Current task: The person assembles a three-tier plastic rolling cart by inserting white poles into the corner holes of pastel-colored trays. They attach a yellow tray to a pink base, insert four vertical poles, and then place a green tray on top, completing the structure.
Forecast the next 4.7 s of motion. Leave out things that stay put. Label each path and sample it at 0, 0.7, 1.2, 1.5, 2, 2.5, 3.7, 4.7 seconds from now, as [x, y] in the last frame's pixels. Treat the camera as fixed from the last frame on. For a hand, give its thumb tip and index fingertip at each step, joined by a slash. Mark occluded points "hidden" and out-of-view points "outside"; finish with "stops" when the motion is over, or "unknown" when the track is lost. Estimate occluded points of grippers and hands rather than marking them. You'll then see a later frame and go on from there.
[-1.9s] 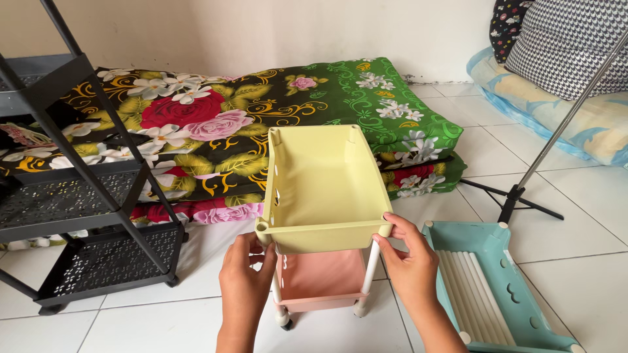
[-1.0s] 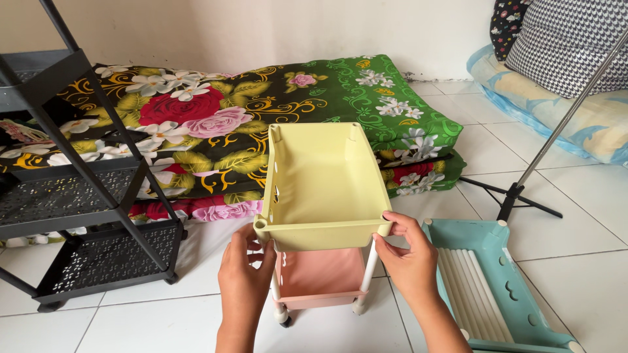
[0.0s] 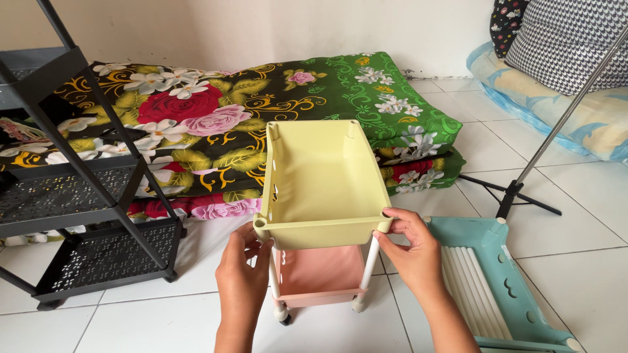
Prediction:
left hand: [268, 241]/[256, 227] [271, 246]/[265, 218] [271, 246]/[265, 219] [277, 251]/[266, 221] [272, 251]/[266, 222] [272, 248]/[266, 220] stops

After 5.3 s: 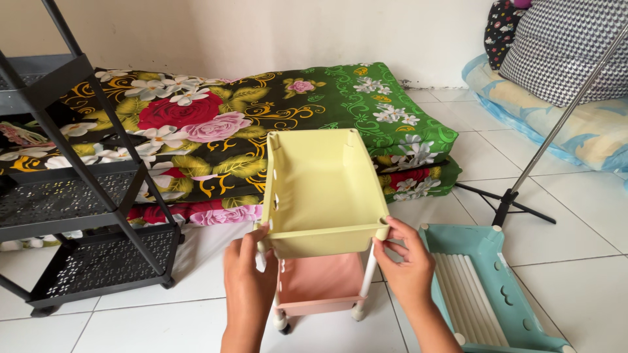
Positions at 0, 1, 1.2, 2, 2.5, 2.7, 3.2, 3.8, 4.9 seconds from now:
yellow plastic tray: [321, 191] [295, 194] [295, 194] [293, 193] [297, 195] [301, 203] [312, 251] [323, 283] [320, 257]
pink wheeled cart base with white poles: [319, 284] [280, 289] [279, 290] [277, 289] [278, 299] [294, 309] outside outside outside
left hand: [271, 253]/[265, 224] [340, 255]/[325, 233] [338, 255]/[325, 235] [343, 253]/[326, 234] [338, 256]/[327, 241] [333, 270]/[325, 257] [317, 337]/[307, 315] outside/[289, 340] [216, 313]/[226, 294]
right hand: [376, 241]/[389, 217] [341, 264]/[343, 252] [340, 264]/[341, 254] [338, 260]/[334, 257] [334, 264]/[334, 260] [330, 276]/[331, 271] [316, 326]/[320, 319] outside/[304, 351] [430, 249]/[406, 247]

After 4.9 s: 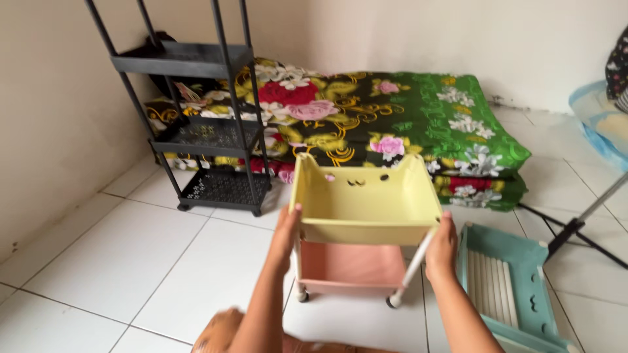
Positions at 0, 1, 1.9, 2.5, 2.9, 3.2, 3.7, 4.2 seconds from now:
yellow plastic tray: [365, 199] [353, 195] [349, 219] [333, 232] [319, 234] [321, 235] [319, 234] [341, 234]
pink wheeled cart base with white poles: [351, 268] [335, 261] [331, 289] [317, 304] [310, 308] [308, 306] [307, 308] [323, 315]
left hand: [297, 206]/[302, 204] [279, 197]/[288, 195] [271, 218]/[284, 215] [264, 239]/[248, 215] [382, 274]/[385, 256] [382, 273]/[388, 264] [382, 275]/[385, 266] [371, 292]/[366, 278]
right hand: [448, 217]/[432, 215] [430, 208]/[420, 215] [433, 239]/[422, 241] [426, 264]/[411, 263] [403, 282]/[398, 275] [400, 283]/[397, 278] [397, 285]/[395, 279] [371, 302]/[388, 273]

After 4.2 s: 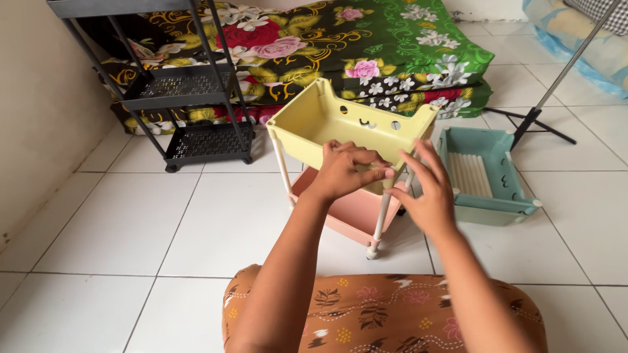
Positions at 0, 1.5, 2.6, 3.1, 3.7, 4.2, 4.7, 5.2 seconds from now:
left hand: [390, 176]/[382, 169] [345, 188]/[340, 160] [340, 183]/[336, 156] [343, 186]/[337, 158] [337, 187]/[337, 158] [340, 186]/[334, 158] [339, 186]/[333, 159] [342, 184]/[334, 181]
right hand: [389, 190]/[402, 159] [349, 178]/[352, 159] [345, 175]/[350, 159] [343, 181]/[351, 163] [341, 181]/[353, 163] [347, 185]/[349, 161] [350, 175]/[351, 158] [345, 175]/[349, 159]

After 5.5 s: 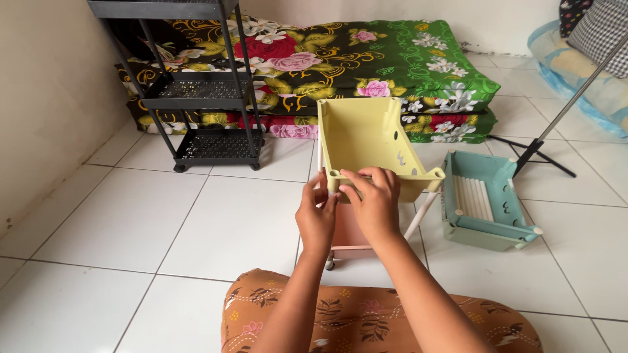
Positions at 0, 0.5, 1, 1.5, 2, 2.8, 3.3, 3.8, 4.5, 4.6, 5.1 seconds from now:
yellow plastic tray: [371, 147] [370, 150] [374, 151] [363, 149] [364, 147] [361, 148] stops
left hand: [336, 195]/[325, 181] [333, 195]/[327, 186] [334, 198]/[324, 185] [425, 189]/[417, 170] [428, 184]/[414, 180] [427, 187]/[414, 181] [322, 164]/[313, 154] [323, 165]/[314, 176] stops
right hand: [344, 189]/[344, 173] [346, 189]/[342, 174] [366, 190]/[365, 171] [425, 202]/[429, 191] [419, 201]/[419, 191] [417, 204]/[424, 186] [387, 174]/[390, 170] [389, 175]/[394, 180] [392, 175]/[398, 181] [392, 175]/[398, 181] [389, 176]/[393, 179]

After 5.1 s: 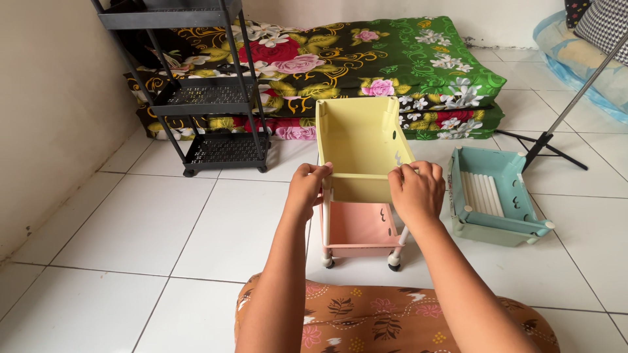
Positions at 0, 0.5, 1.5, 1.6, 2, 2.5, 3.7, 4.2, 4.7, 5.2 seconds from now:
left hand: [329, 165]/[324, 173] [336, 185]/[329, 174] [332, 191]/[324, 172] [325, 175]/[319, 161] [338, 133]/[320, 128] [340, 146]/[320, 128] [339, 157]/[317, 133] [338, 156]/[317, 133] [330, 152]/[324, 141] [345, 156]/[334, 149]
right hand: [395, 173]/[399, 176] [347, 180]/[337, 164] [342, 179]/[336, 165] [364, 165]/[359, 150] [421, 127]/[427, 119] [411, 141]/[425, 143] [407, 145]/[412, 158] [406, 145]/[412, 160] [408, 133]/[410, 123] [350, 154]/[347, 150]

